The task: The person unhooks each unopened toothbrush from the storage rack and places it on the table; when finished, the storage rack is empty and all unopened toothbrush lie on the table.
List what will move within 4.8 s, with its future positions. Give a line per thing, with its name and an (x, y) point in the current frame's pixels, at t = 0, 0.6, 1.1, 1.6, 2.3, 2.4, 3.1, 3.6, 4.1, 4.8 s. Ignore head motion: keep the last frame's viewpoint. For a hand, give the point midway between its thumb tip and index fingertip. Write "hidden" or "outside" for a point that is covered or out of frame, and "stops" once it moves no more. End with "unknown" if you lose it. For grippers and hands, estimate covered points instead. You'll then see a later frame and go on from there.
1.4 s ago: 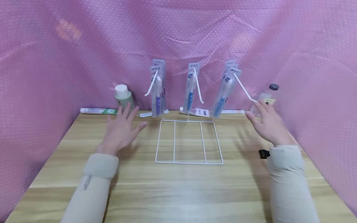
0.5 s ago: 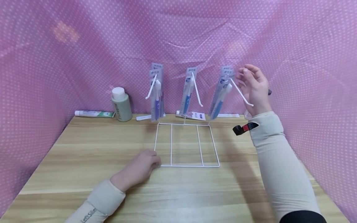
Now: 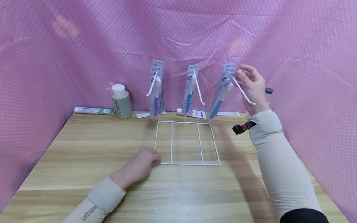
packaged blue toothbrush: (221, 95) (224, 103) (233, 120) (241, 130) (257, 132) (258, 133) (243, 143) (239, 148) stops
right hand: (236, 69) (234, 80) (243, 95) (251, 103) (265, 100) (264, 101) (240, 118) (233, 127) stops

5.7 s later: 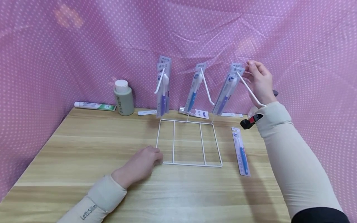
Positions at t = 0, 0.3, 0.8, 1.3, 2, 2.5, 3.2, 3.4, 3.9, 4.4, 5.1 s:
packaged purple toothbrush: (226, 93) (226, 92) (226, 95) (232, 104) (240, 124) (245, 132) (256, 132) (267, 133) (267, 144) (258, 148) (251, 154)
right hand: (245, 63) (241, 66) (239, 72) (244, 81) (253, 96) (258, 102) (272, 100) (283, 98) (266, 114) (254, 122) (244, 129)

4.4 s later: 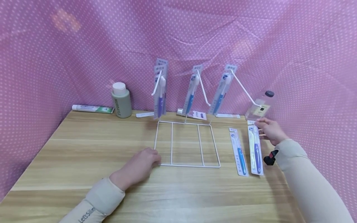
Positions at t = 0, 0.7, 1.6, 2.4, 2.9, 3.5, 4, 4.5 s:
packaged purple toothbrush: (255, 148) (248, 154) stops
packaged blue toothbrush: (221, 90) (221, 90) (221, 90) (221, 90) (221, 91) (224, 96) (231, 109) (239, 130)
right hand: (251, 123) (241, 130) (240, 132) (240, 66) (231, 69) (232, 74) (240, 85) (251, 100)

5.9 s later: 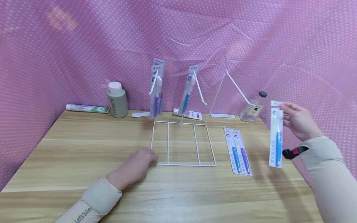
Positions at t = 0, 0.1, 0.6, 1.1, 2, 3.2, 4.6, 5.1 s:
packaged blue toothbrush: (276, 134) (269, 139) (253, 149) (251, 153) stops
packaged blue toothbrush: (187, 91) (187, 91) (187, 91) (187, 91) (187, 91) (187, 91) (189, 100) (191, 110)
right hand: (277, 106) (267, 111) (248, 126) (244, 133) (246, 127) (203, 67) (196, 74) (199, 83)

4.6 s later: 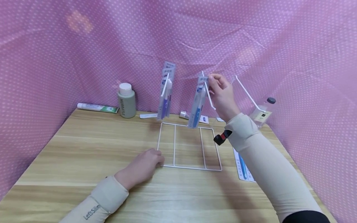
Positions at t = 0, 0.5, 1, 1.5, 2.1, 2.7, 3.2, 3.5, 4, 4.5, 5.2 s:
packaged blue toothbrush: (197, 103) (200, 114) (201, 124) (207, 140) (220, 157) (269, 153) (273, 152) (270, 159) (265, 161) stops
right hand: (206, 78) (209, 87) (211, 96) (213, 105) (220, 117) (266, 119) (270, 125) (266, 135) (259, 138) (257, 142) (249, 134)

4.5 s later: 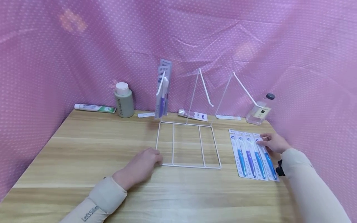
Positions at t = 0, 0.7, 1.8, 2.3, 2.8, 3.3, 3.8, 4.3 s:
packaged purple toothbrush: (161, 93) (161, 93) (161, 93) (161, 93) (162, 95) (162, 106) (159, 122) (148, 120)
left hand: (155, 163) (155, 164) (157, 126) (154, 66) (156, 71) (153, 82) (150, 92) (138, 85)
right hand: (256, 140) (248, 132) (209, 161) stops

